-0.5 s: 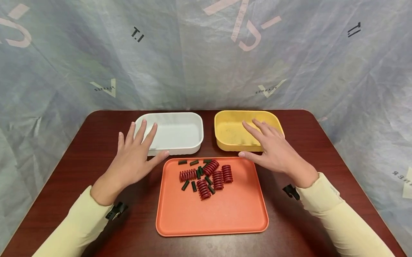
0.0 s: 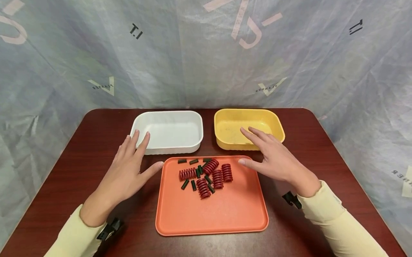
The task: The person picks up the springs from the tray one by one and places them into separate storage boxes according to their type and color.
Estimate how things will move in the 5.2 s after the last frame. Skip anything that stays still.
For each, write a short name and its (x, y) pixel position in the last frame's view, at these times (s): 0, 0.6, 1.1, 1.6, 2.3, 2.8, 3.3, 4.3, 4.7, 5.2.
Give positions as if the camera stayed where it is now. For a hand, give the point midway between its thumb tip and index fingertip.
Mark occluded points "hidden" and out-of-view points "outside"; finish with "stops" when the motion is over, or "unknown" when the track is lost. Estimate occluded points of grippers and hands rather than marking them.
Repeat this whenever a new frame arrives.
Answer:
large red coil spring: (227, 173) (227, 173) (227, 173) (227, 173) (227, 173) (227, 173) (226, 173) (231, 169) (234, 165) (238, 155)
left hand: (155, 148) (154, 159) (162, 173) (163, 178) (164, 183) stops
right hand: (241, 146) (238, 156) (236, 162) (234, 162) (234, 159) (232, 160) (227, 170) (231, 168) (234, 164) (239, 152)

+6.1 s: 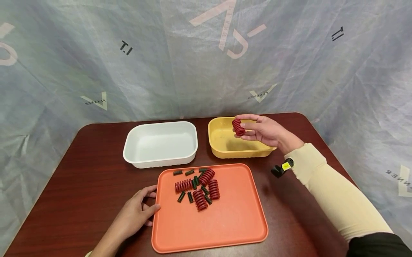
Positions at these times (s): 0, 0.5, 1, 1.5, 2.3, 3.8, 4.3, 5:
large red coil spring: (238, 128) (233, 127) (233, 133) (234, 135) (213, 138) stops
right hand: (239, 122) (233, 121) (232, 128) (234, 130) (238, 129) (223, 162) (219, 175) (218, 179)

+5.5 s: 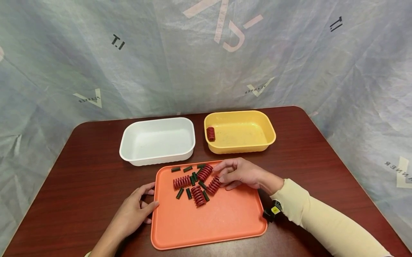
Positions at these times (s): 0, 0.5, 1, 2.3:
large red coil spring: (214, 185) (218, 175) (221, 168) (229, 126)
right hand: (217, 176) (221, 170) (225, 164) (232, 120)

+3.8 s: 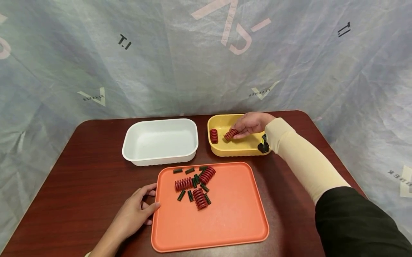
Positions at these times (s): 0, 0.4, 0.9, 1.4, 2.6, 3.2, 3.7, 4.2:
right hand: (233, 131) (234, 130) (237, 123) (237, 123) (232, 155) (223, 166) (217, 165) (213, 173)

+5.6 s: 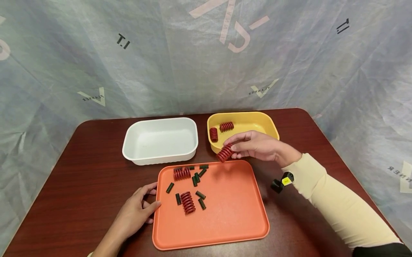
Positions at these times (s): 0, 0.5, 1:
large red coil spring: (225, 153) (230, 136) (233, 125)
right hand: (229, 148) (234, 131) (236, 121)

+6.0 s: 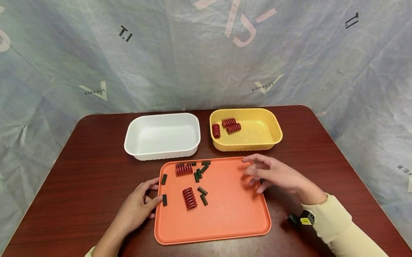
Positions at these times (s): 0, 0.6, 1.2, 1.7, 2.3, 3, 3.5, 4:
large red coil spring: (184, 170) (184, 170) (184, 170) (184, 170) (190, 171) (196, 167) (204, 159) (222, 131)
right hand: (246, 167) (218, 159) (198, 162) (192, 163) (193, 167) (197, 165) (207, 155) (226, 128)

